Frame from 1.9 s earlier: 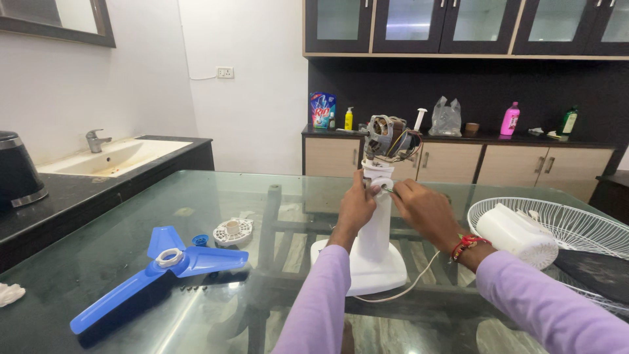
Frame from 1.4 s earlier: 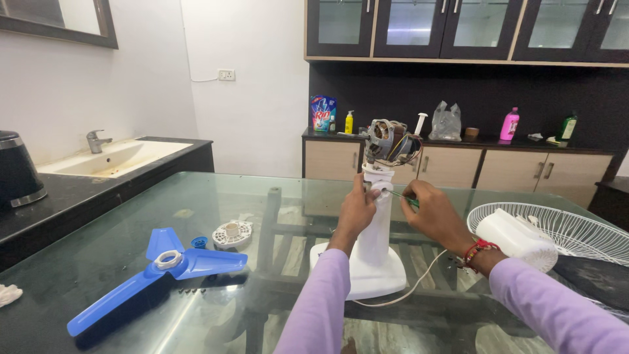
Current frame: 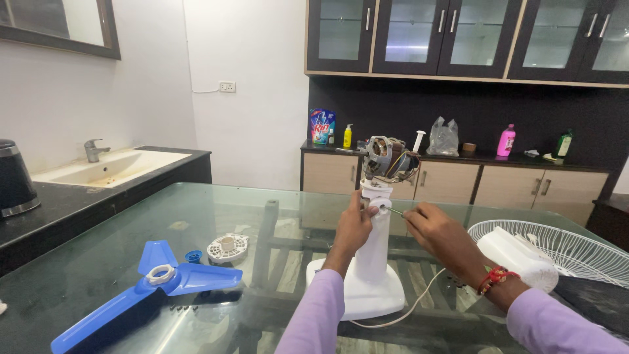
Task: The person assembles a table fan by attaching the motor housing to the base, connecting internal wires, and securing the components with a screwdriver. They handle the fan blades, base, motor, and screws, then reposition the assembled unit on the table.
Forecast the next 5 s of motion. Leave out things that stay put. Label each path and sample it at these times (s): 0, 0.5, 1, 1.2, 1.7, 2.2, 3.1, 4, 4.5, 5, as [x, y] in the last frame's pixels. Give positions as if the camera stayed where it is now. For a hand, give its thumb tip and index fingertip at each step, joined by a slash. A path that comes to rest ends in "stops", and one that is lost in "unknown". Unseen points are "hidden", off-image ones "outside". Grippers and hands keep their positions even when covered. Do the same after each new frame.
green-handled screwdriver: [399, 212] [394, 213] [392, 216] [393, 216] [422, 239] [417, 274] [467, 306] [477, 323] [483, 333] [483, 333]
left hand: [373, 207]/[364, 191] [374, 208]/[364, 192] [373, 208]/[364, 192] [373, 207]/[364, 191] [367, 212]/[352, 193] [355, 268]/[345, 244] [352, 286]/[348, 264] [352, 286]/[347, 263] [352, 286]/[347, 265] [390, 227]/[356, 201]
right hand: [409, 228]/[409, 219] [394, 221]/[403, 219] [397, 220]/[398, 228] [399, 218]/[396, 226] [425, 232]/[421, 242] [429, 275]/[426, 283] [470, 312]/[480, 313] [444, 278]/[449, 280] [411, 283]/[414, 272] [461, 269]/[446, 274]

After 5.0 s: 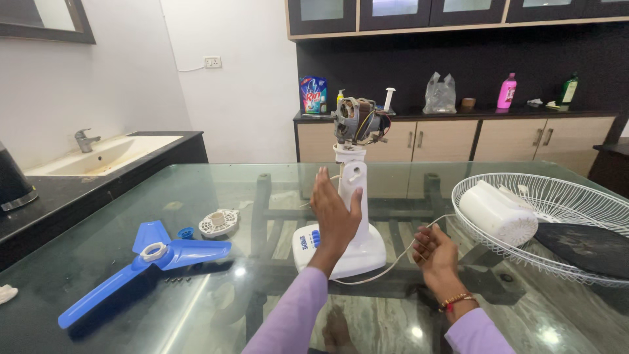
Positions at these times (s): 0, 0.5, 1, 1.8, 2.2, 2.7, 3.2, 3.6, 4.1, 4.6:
left hand: [359, 190]/[325, 167] [369, 170]/[334, 152] [374, 171]/[334, 151] [233, 254]/[214, 237] [235, 261]/[221, 246] [225, 262]/[225, 257] [239, 255]/[229, 242] [278, 210]/[273, 204] [298, 238]/[282, 221] [302, 242]/[288, 227]
right hand: [436, 225]/[423, 231] [422, 226]/[409, 233] [426, 226]/[412, 233] [427, 225]/[416, 233] [425, 225]/[413, 233] [423, 225]/[412, 234] [425, 223]/[413, 231] [475, 224]/[477, 219] [523, 268]/[529, 244] [537, 272]/[520, 252]

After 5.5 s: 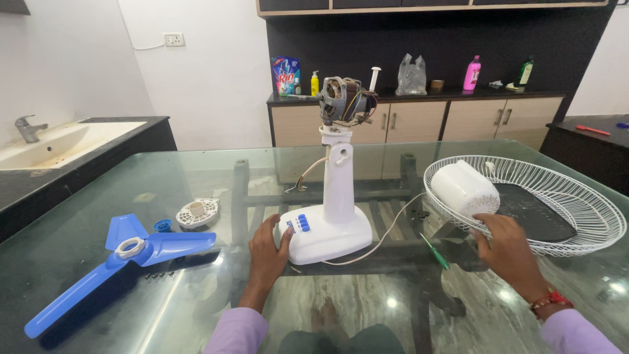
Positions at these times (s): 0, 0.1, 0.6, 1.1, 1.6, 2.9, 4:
green-handled screwdriver: [436, 254] [436, 254] [431, 249] [447, 261] stops
left hand: [290, 230]/[277, 216] [291, 231]/[278, 216] [292, 233]/[281, 217] [292, 230]/[282, 218] [290, 229]/[281, 219] [292, 228]/[281, 217] [322, 250]/[303, 216]
right hand: [472, 234]/[474, 219] [449, 234]/[449, 221] [431, 252]/[432, 244] [428, 210]/[426, 204] [421, 213]/[413, 207] [427, 215]/[426, 212] [422, 217]/[421, 211]

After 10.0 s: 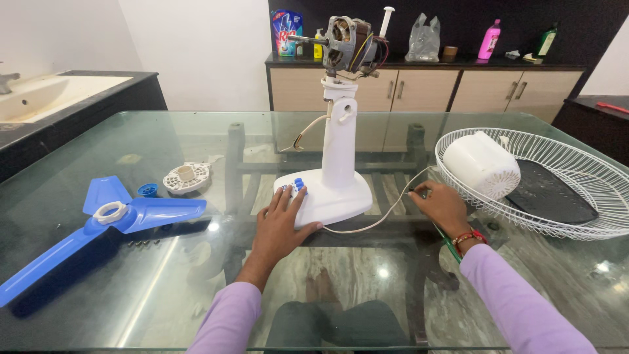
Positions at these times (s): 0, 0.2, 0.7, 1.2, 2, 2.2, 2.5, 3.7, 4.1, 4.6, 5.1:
white table fan stand with exposed motor: [338, 149] [338, 149] [338, 149] [326, 146] stops
left hand: [320, 226]/[303, 189] [321, 226]/[303, 189] [320, 226]/[302, 189] [340, 217]/[309, 188] [357, 227]/[331, 187] [357, 222]/[327, 184] [355, 217]/[326, 182] [360, 217]/[327, 185] stops
right hand: [412, 195]/[418, 192] [408, 194]/[407, 185] [406, 201]/[408, 197] [411, 197]/[415, 192] [440, 196]/[441, 193] [443, 198]/[446, 193] [440, 195]/[442, 191] [438, 192]/[441, 191] [434, 194]/[433, 191] [435, 196]/[433, 193] [442, 198]/[445, 195]

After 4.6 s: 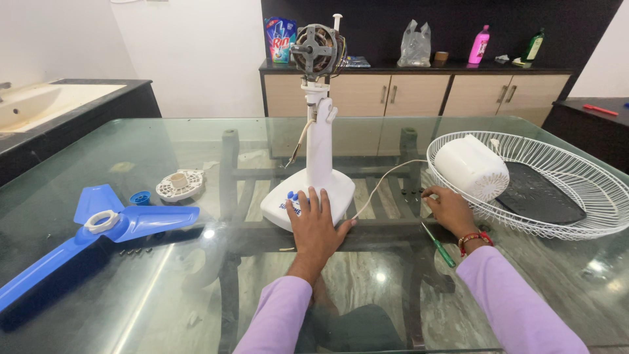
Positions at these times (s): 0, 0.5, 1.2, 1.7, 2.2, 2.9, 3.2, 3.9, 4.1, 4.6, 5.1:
white table fan stand with exposed motor: [318, 153] [319, 153] [319, 154] [318, 157] [316, 159] [307, 161] [309, 160] [311, 159] stops
green-handled screwdriver: [441, 248] [441, 248] [441, 248] [441, 248] [441, 248] [421, 227] [420, 221] [468, 248] stops
left hand: [354, 222]/[320, 190] [354, 222]/[320, 190] [355, 223]/[322, 191] [317, 234]/[299, 191] [332, 234]/[305, 195] [346, 228]/[308, 191] [304, 206]/[279, 187] [300, 206]/[275, 188] [302, 207]/[276, 189] [305, 198]/[275, 176] [335, 95]/[275, 75]
right hand: [427, 199]/[425, 196] [434, 201]/[437, 198] [437, 201]/[437, 200] [436, 200]/[438, 198] [427, 197]/[434, 201] [426, 234]/[433, 232] [422, 229]/[430, 224] [424, 203]/[434, 188] [384, 188]/[394, 173] [384, 198]/[397, 179] [377, 207]/[389, 183]

